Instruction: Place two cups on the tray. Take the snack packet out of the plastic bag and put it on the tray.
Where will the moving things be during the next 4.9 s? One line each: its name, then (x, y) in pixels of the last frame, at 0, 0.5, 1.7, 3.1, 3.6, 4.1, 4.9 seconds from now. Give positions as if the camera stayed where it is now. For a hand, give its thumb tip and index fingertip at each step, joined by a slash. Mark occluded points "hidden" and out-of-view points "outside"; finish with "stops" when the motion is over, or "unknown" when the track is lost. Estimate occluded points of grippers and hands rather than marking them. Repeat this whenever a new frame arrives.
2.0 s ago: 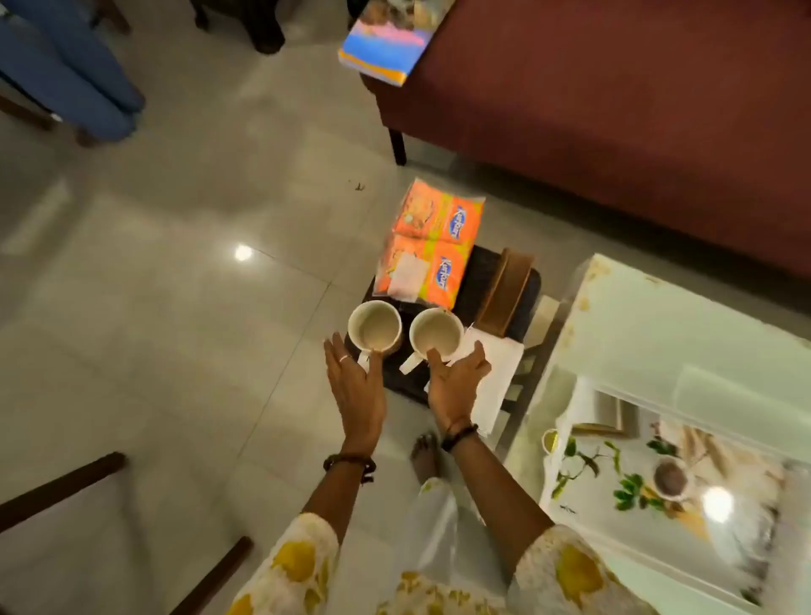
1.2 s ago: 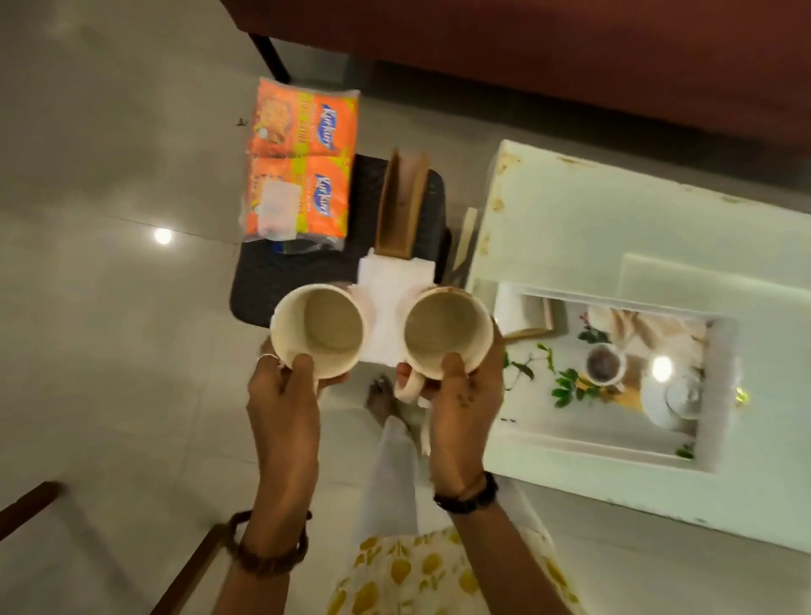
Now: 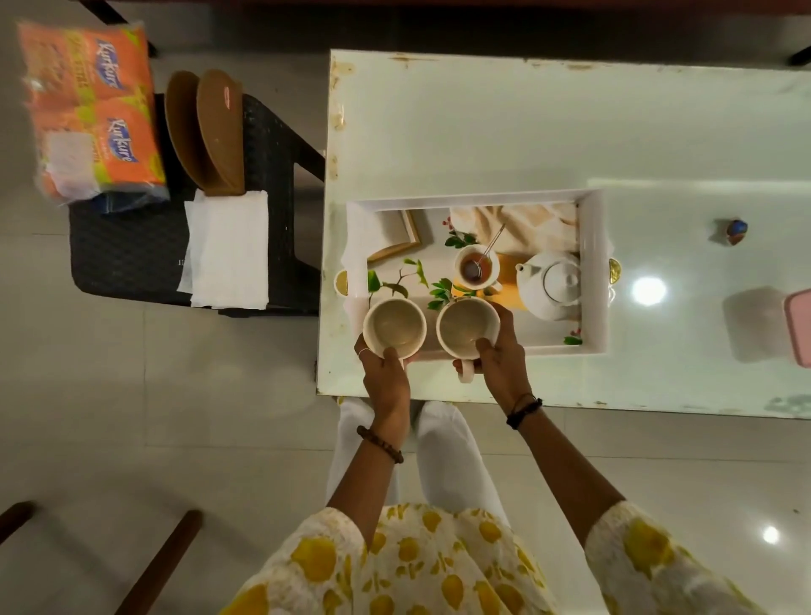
clear zip bag with blue seal: (95, 117) (95, 117) (161, 46) (553, 216) (523, 215) (499, 214) (455, 218)
orange Kurkure snack packet: (101, 147) (101, 147) (177, 109) (479, 261) (525, 239) (585, 210) (511, 197)
orange Kurkure snack packet: (89, 66) (89, 66) outside (478, 172) (447, 177) (417, 181) (388, 179)
orange Kurkure snack packet: hidden hidden hidden hidden hidden (448, 271) (413, 273)
left hand: (391, 351)/(370, 329) (292, 298)/(259, 280) (77, 71)/(137, 83) (469, 229)/(463, 210) unknown
right hand: (486, 343)/(489, 303) (320, 264)/(322, 235) (184, 131)/(185, 77) (679, 173)/(647, 179) unknown

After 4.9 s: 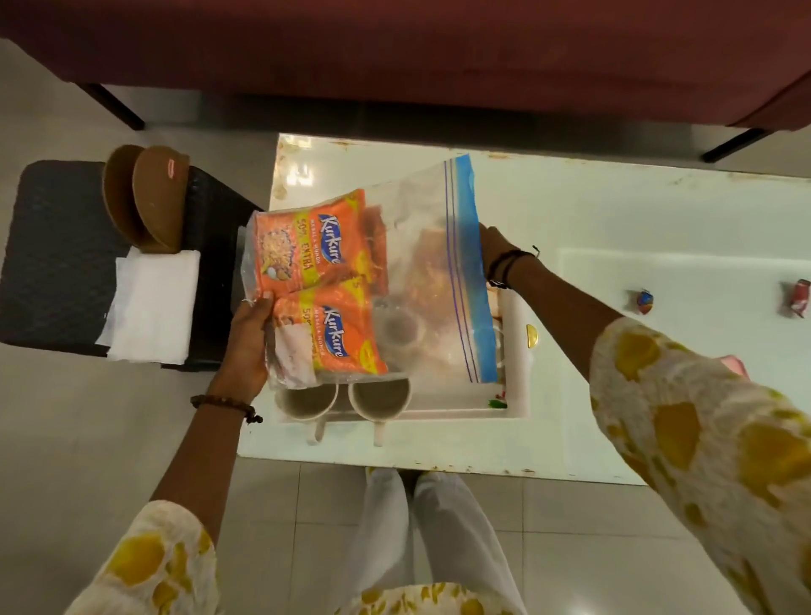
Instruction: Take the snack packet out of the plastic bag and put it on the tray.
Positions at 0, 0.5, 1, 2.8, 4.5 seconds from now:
clear zip bag with blue seal: (374, 281) (443, 323) (415, 280) (454, 292) (431, 312)
orange Kurkure snack packet: (433, 264) hidden hidden hidden (454, 257)
orange Kurkure snack packet: (312, 243) (394, 242) (506, 241) hidden (525, 290)
orange Kurkure snack packet: (327, 332) (366, 352) (354, 325) (618, 306) hidden
orange Kurkure snack packet: hidden hidden (373, 244) (438, 251) (499, 283)
left hand: (272, 288)/(291, 280) (325, 286)/(344, 279) (304, 275)/(327, 266) (351, 278)/(365, 261) (336, 277)/(349, 254)

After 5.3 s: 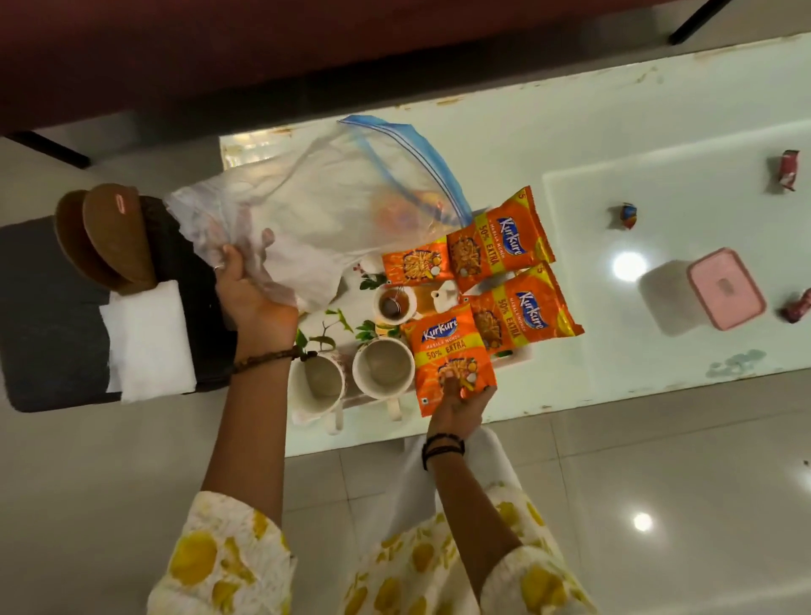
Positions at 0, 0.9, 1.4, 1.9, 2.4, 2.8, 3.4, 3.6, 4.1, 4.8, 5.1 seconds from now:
clear zip bag with blue seal: (323, 209) (392, 283) (420, 283) (457, 262) (472, 260) (460, 224) (460, 243) (446, 279) (430, 252) (414, 306) (411, 227)
left hand: (238, 236)/(244, 217) (263, 320)/(334, 299) (336, 279)/(351, 255) (355, 252)/(342, 199) (369, 223)/(376, 180) (355, 238)/(373, 225) (381, 243)/(376, 218) (413, 266)/(420, 268) (397, 274)/(395, 243) (364, 267)/(380, 286) (330, 208)/(327, 189)
right hand: (450, 373)/(477, 373) (446, 296)/(457, 265) (504, 266)/(490, 228) (538, 268)/(521, 279) (561, 219)/(551, 219) (593, 231)/(516, 222) (483, 272)/(481, 245) (460, 282)/(458, 264) (459, 289)/(453, 250) (418, 287)/(405, 245) (444, 205)/(442, 184)

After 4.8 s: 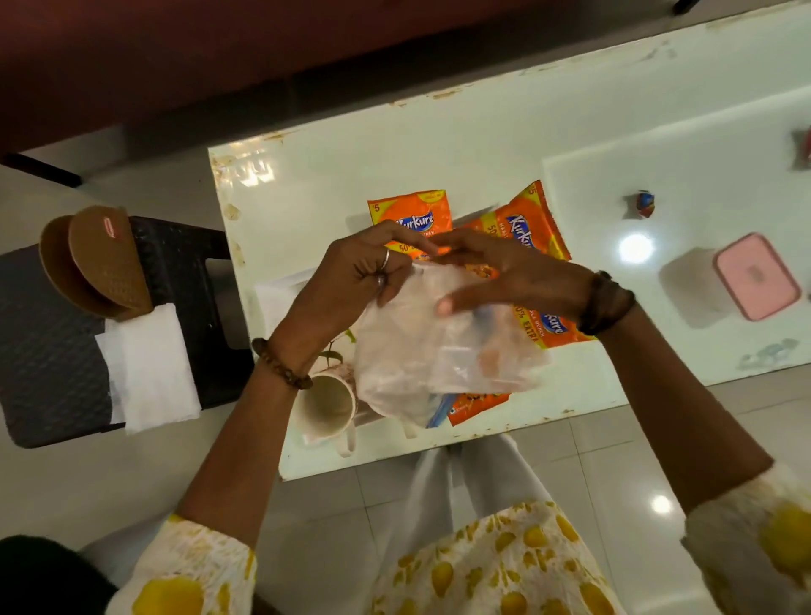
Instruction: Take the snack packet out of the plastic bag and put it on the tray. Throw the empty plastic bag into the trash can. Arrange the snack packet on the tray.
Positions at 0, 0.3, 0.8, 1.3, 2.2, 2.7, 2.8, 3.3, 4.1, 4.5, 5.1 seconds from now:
clear zip bag with blue seal: (437, 340) (426, 244) (430, 283) (770, 321) outside outside outside outside outside hidden hidden
orange Kurkure snack packet: (474, 396) (474, 396) (474, 396) (474, 396) (474, 396) (474, 396) (474, 396) (474, 396) (474, 396) (474, 396) (483, 371)
left hand: (373, 283)/(392, 304) (331, 222)/(327, 200) (375, 277)/(406, 258) (583, 269)/(626, 254) outside outside outside outside (772, 385)/(748, 348) (560, 405)/(524, 371) (487, 357)/(445, 317)
right hand: (434, 303)/(417, 257) (455, 208)/(452, 185) (413, 288)/(408, 240) (665, 291)/(687, 253) outside outside outside outside (776, 321)/(754, 278) (562, 346)/(542, 309) (470, 339)/(452, 319)

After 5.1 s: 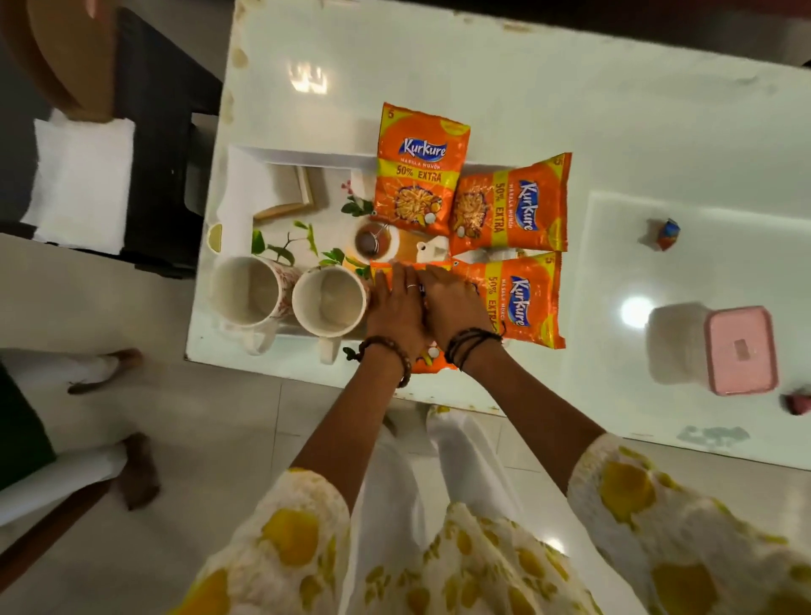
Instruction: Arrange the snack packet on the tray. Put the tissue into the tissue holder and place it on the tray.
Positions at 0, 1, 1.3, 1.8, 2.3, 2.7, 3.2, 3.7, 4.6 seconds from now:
orange Kurkure snack packet: (416, 317) (403, 338) stops
left hand: (434, 320)/(410, 263) (399, 197)/(382, 190) (394, 198)/(376, 191) (390, 195)/(372, 179) (488, 249)/(493, 212) (477, 258)/(489, 218) (463, 309)/(468, 290) (490, 302)/(480, 268) (81, 161)/(83, 139)
right hand: (425, 293)/(417, 267) (426, 212)/(410, 171) (428, 199)/(411, 170) (438, 207)/(421, 173) (523, 212)/(568, 189) (538, 224)/(561, 212) (531, 288)/(551, 286) (532, 278)/(526, 282) (117, 141)/(105, 125)

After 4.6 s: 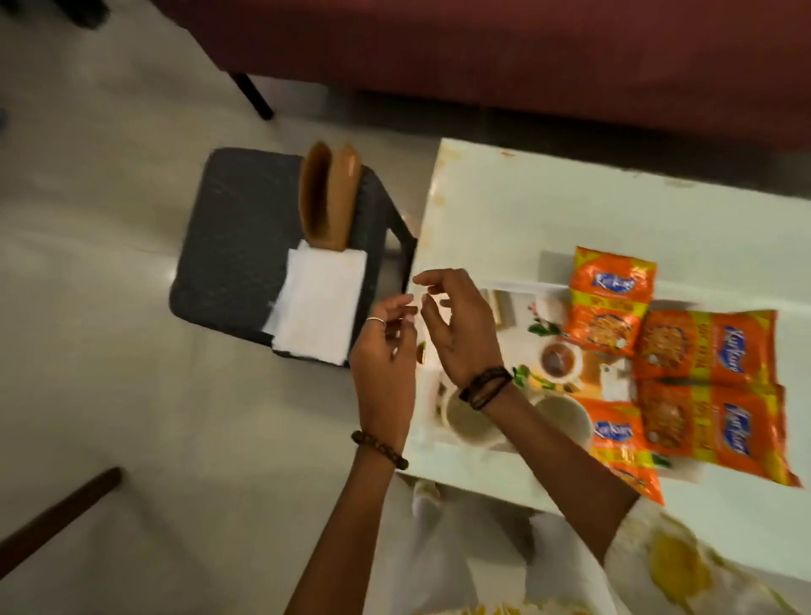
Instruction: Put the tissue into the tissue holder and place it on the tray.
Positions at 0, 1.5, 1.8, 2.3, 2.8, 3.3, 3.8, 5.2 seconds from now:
brown tissue holder: (329, 194) (513, 340) (504, 358) (521, 369) stops
stack of white tissues: (318, 302) (318, 302) (318, 302) (318, 302) (342, 306) (433, 328) (472, 318) (533, 339)
left hand: (412, 315)/(413, 297) (496, 312)/(509, 308) (490, 334)/(499, 328) (401, 309)/(411, 301) (317, 303)/(321, 288) (383, 321)/(382, 298) (414, 309)/(423, 277) (486, 321)/(483, 324)
right hand: (428, 295)/(416, 281) (560, 365)/(559, 359) (548, 393)/(551, 381) (412, 316)/(409, 314) (353, 329)/(358, 330) (468, 304)/(460, 273) (557, 346)/(506, 298) (569, 352)/(569, 348)

